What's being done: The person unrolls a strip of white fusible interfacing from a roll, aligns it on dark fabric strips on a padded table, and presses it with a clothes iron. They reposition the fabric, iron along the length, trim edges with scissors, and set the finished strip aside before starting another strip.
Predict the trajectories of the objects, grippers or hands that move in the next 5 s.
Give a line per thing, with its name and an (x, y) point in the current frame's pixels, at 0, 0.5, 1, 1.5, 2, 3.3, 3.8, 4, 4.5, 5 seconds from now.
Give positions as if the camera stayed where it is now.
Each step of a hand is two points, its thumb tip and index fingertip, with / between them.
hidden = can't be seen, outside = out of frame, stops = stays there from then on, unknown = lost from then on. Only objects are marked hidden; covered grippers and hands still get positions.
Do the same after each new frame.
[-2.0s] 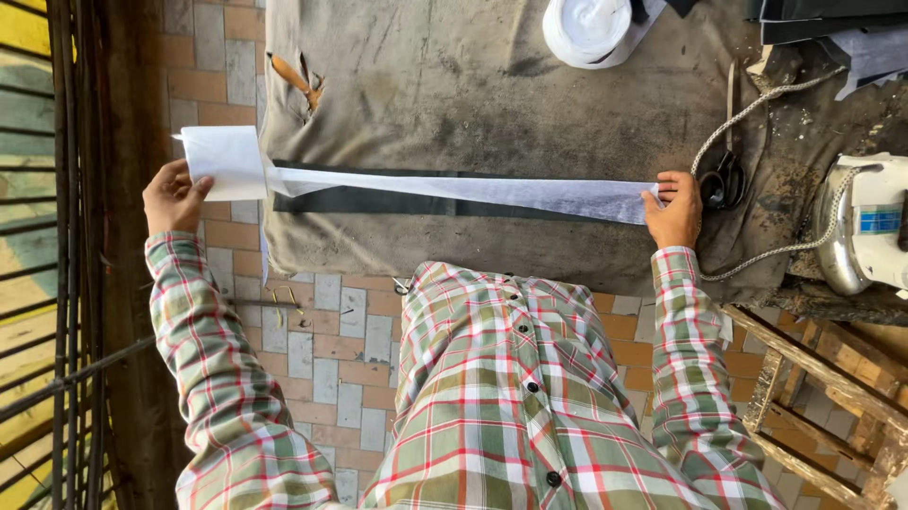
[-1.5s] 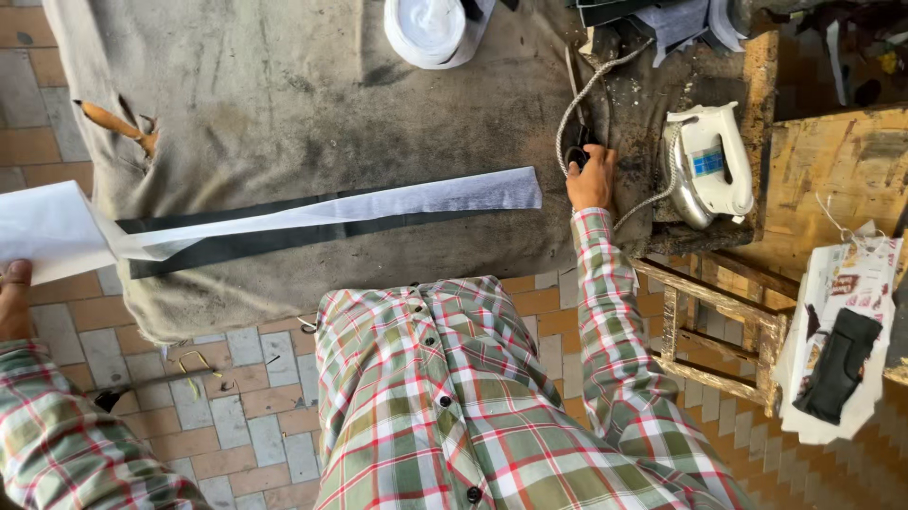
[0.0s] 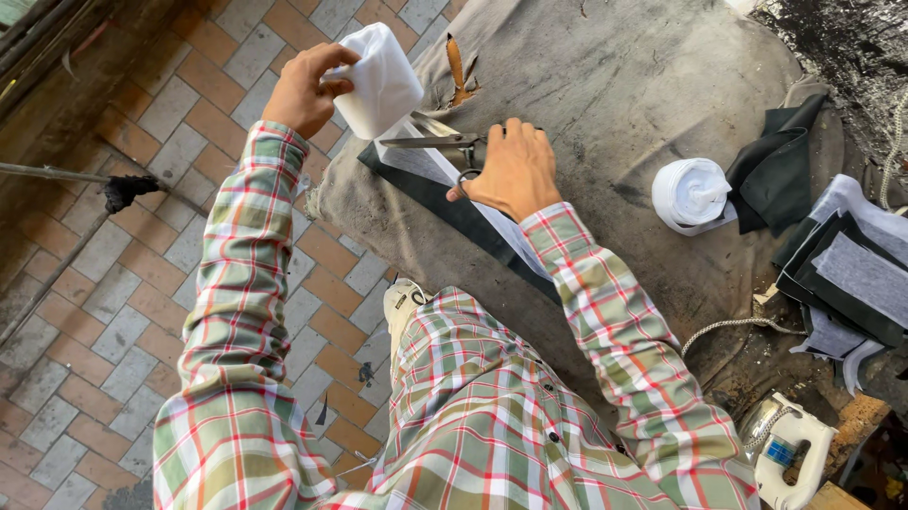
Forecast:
wide white interfacing roll: (376, 81) (380, 77) (433, 50) (629, 76) hidden hidden hidden hidden (614, 85) hidden
long white interfacing strip: (497, 221) (488, 229) (497, 236) (497, 236) (489, 242) (517, 280) (557, 299) (547, 283) (488, 270) (493, 271)
black-handled tailor's scissors: (454, 142) (452, 142) (642, 287) (717, 312) stops
left hand: (342, 85)/(356, 62) (345, 81)/(361, 59) (420, 70)/(422, 41) (613, 128)/(616, 78) (416, 201)/(433, 173) (458, 214)/(475, 208) unknown
right hand: (444, 199)/(499, 143) (459, 174)/(485, 174) (628, 299)/(639, 320) (664, 319)/(684, 312) (629, 360)/(660, 360) (646, 373)/(658, 364) (672, 385)/(674, 369) (660, 389)/(667, 374) (621, 384)/(624, 376) (633, 388)/(640, 373)

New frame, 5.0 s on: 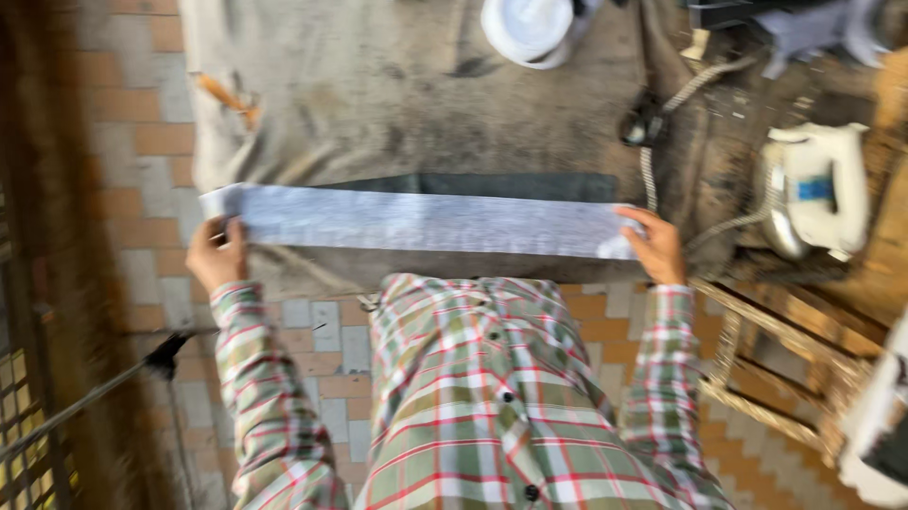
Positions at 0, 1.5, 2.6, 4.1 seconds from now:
long white interfacing strip: (426, 222) (419, 217) (409, 220) (394, 222)
left hand: (236, 212)/(223, 217) (221, 208)/(220, 212) (241, 214)/(199, 201) (244, 212)/(202, 202)
right hand: (620, 230)/(617, 212) (615, 215)/(611, 188) (621, 198)/(643, 185) outside/(862, 192)

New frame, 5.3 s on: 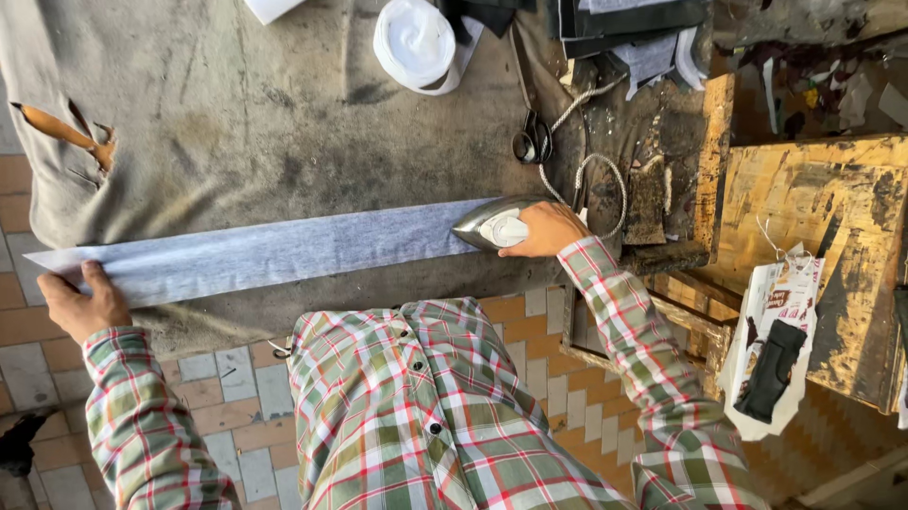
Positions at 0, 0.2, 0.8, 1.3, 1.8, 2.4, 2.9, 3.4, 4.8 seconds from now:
long white interfacing strip: (305, 248) (295, 251) (303, 267) (316, 273) (305, 265) (285, 250) (290, 259) (296, 263) (297, 244)
white clothes iron: (514, 227) (513, 228) (518, 234) (525, 239) (520, 234) (473, 220) (459, 228) (459, 232) (466, 215)
left hand: (86, 256)/(70, 266) (75, 251)/(70, 263) (79, 271)/(87, 285) (88, 279)/(85, 294) (80, 268)/(75, 280) (81, 249)/(70, 262) (107, 267)/(98, 282) (111, 279)/(102, 290) (87, 245)/(74, 255)
right hand: (505, 256)/(525, 229) (506, 260)/(527, 244) (509, 265)/(523, 251) (515, 271)/(533, 258) (514, 265)/(535, 251) (467, 246)/(494, 223) (451, 256)/(472, 241) (448, 260)/(465, 247) (456, 236)/(470, 214)

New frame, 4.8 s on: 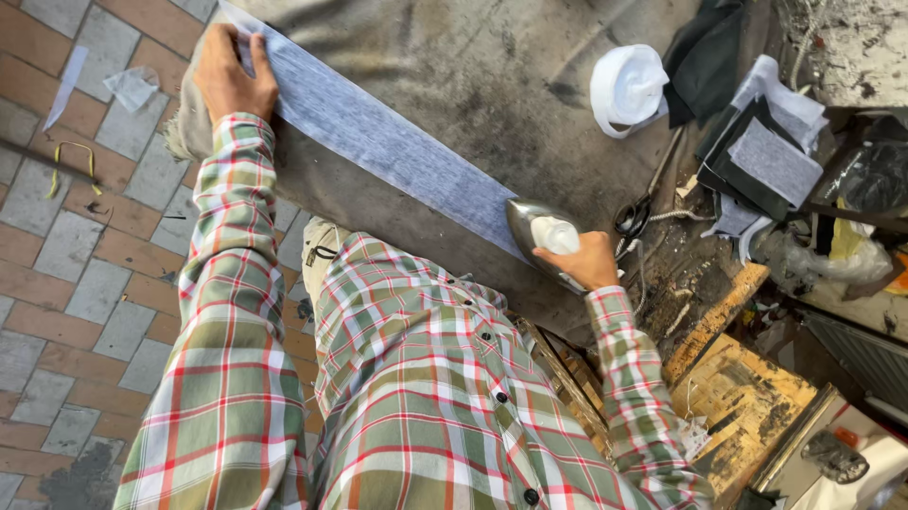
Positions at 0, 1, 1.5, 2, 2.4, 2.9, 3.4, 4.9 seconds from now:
long white interfacing strip: (418, 166) (392, 148) (402, 158) (430, 170) (438, 178) (436, 177) (468, 233) (450, 199)
white clothes iron: (550, 241) (482, 209) (475, 201) (534, 171) (581, 142) (581, 142) (581, 142) (507, 234)
left hand: (256, 30)/(240, 28) (263, 67)/(247, 64) (251, 59)/(237, 59) (258, 18)/(231, 16) (285, 41)/(241, 12) (267, 52)/(222, 30) (286, 82)/(253, 61) (364, 119)/(343, 102)
right hand: (538, 252)/(555, 242) (474, 232)/(482, 234) (461, 218)/(482, 220) (529, 185)/(556, 182) (556, 226)/(569, 212) (563, 279)/(571, 274) (607, 335)/(604, 334) (488, 244)/(511, 230)

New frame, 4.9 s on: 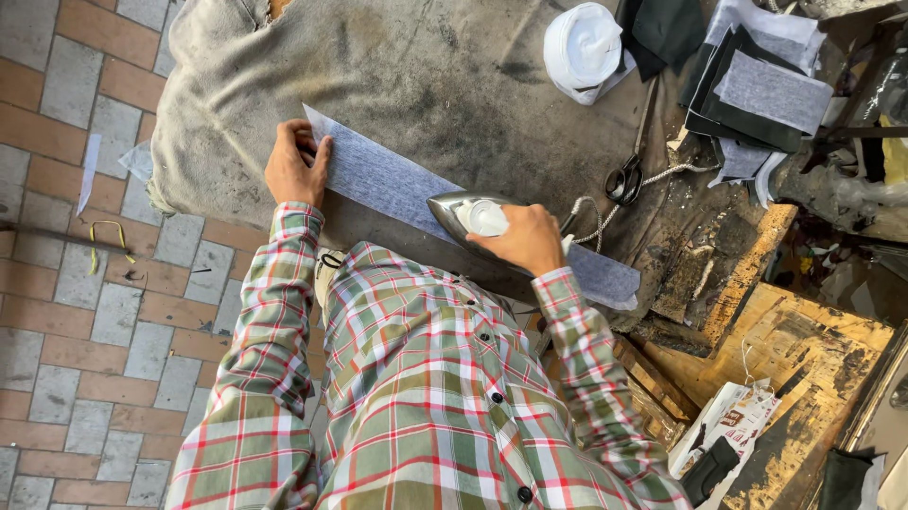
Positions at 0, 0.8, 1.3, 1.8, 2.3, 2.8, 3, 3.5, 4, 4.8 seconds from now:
white clothes iron: (490, 224) (486, 233) (493, 245) (488, 238) (504, 224) (416, 194) (421, 200) (425, 210) (415, 202) (412, 199)
left hand: (329, 140)/(305, 129) (318, 157)/(325, 124) (321, 178)/(328, 140) (313, 163)/(322, 134) (316, 141)/(325, 121) (306, 141)/(321, 118) (309, 143)/(319, 119) (309, 147)/(320, 123) (306, 147)/(319, 121) (318, 130)/(317, 103)
right hand: (471, 237)/(492, 218) (478, 255)/(492, 252) (490, 269)/(499, 270) (486, 259)/(498, 253) (501, 243)/(520, 244) (409, 217)/(429, 210) (419, 223)/(436, 226) (428, 238)/(437, 238) (418, 221)/(428, 218) (438, 210)/(454, 188)

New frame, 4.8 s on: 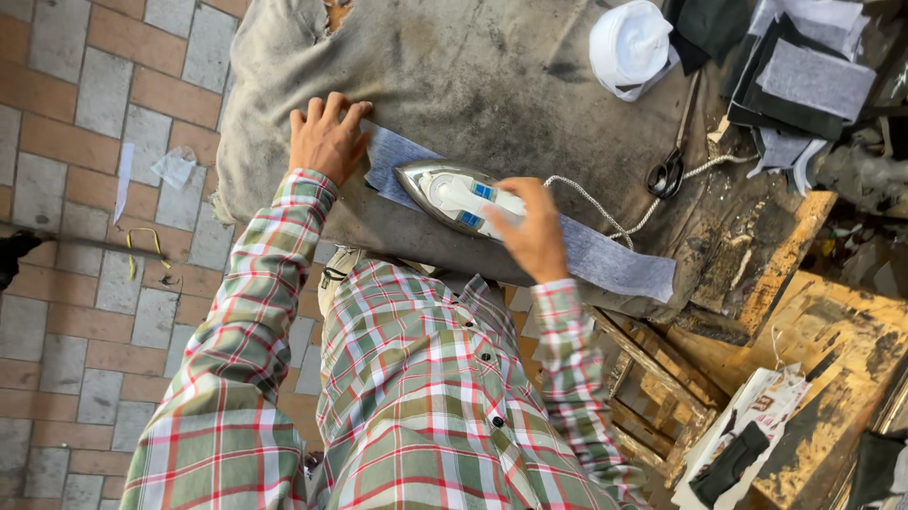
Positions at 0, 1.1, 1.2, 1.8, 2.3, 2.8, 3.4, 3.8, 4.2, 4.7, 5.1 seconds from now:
long white interfacing strip: (575, 244) (575, 244) (575, 244) (538, 226) (538, 230) (539, 229) (550, 240) stops
black-handled tailor's scissors: (677, 150) (653, 184) (634, 200) (372, 261) (343, 237) (349, 222) (609, 206) (636, 164) stops
white clothes iron: (465, 201) (471, 203) (471, 203) (471, 203) (471, 203) (471, 203) (471, 203) (471, 203) (460, 196) (463, 196) (481, 216)
left hand: (367, 137)/(367, 109) (357, 139)/(342, 139) (361, 140)/(344, 141) (374, 141)/(362, 146) (379, 140)/(367, 148) (376, 133)/(364, 142) (356, 185)/(350, 192) (365, 177)/(351, 179) (360, 191)/(368, 173) (365, 180)/(364, 158) (383, 160)/(381, 151)
right hand: (493, 212)/(508, 190) (638, 194)/(634, 198) (609, 231)/(604, 233) (386, 292)/(372, 313) (363, 258)/(336, 275) (355, 232)/(351, 264) (597, 218)/(599, 236) (617, 165)/(634, 153) (427, 210)/(465, 185) (443, 212)/(472, 200) (467, 225)/(485, 207)

